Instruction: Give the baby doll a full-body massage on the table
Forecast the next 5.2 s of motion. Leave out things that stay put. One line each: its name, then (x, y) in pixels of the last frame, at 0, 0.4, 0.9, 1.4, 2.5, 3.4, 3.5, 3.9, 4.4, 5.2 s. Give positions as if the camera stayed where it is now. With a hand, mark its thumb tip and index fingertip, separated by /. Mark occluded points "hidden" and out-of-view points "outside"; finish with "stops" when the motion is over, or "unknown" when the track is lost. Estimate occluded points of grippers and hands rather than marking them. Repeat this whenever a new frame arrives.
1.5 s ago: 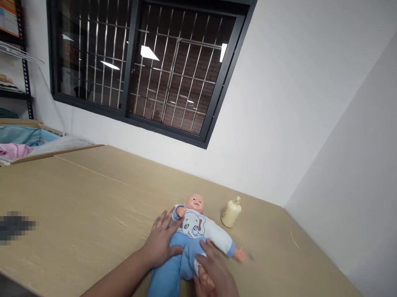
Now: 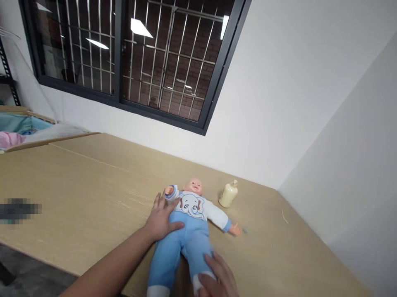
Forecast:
left hand: (182, 227)/(177, 201) (182, 227)/(185, 205) (181, 225)/(176, 200) (182, 221)/(172, 200) (180, 224)/(182, 203) (182, 221)/(174, 201) (181, 222)/(174, 200) (180, 224)/(180, 203) (180, 224)/(182, 204) (182, 222)/(174, 200)

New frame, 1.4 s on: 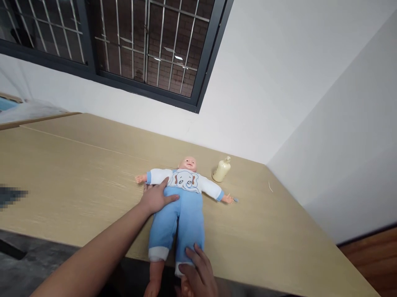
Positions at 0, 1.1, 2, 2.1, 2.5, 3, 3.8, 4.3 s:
left hand: (178, 196)/(167, 178) (176, 198)/(177, 181) (178, 196)/(170, 179) (177, 196)/(169, 178) (177, 198)/(175, 180) (177, 198)/(177, 181) (178, 197)/(169, 178) (178, 199)/(173, 178)
right hand: (186, 282)/(182, 272) (193, 225)/(186, 215) (186, 272)/(181, 265) (189, 271)/(185, 260) (195, 237)/(188, 222) (189, 216)/(184, 202) (190, 273)/(182, 268) (199, 247)/(192, 234)

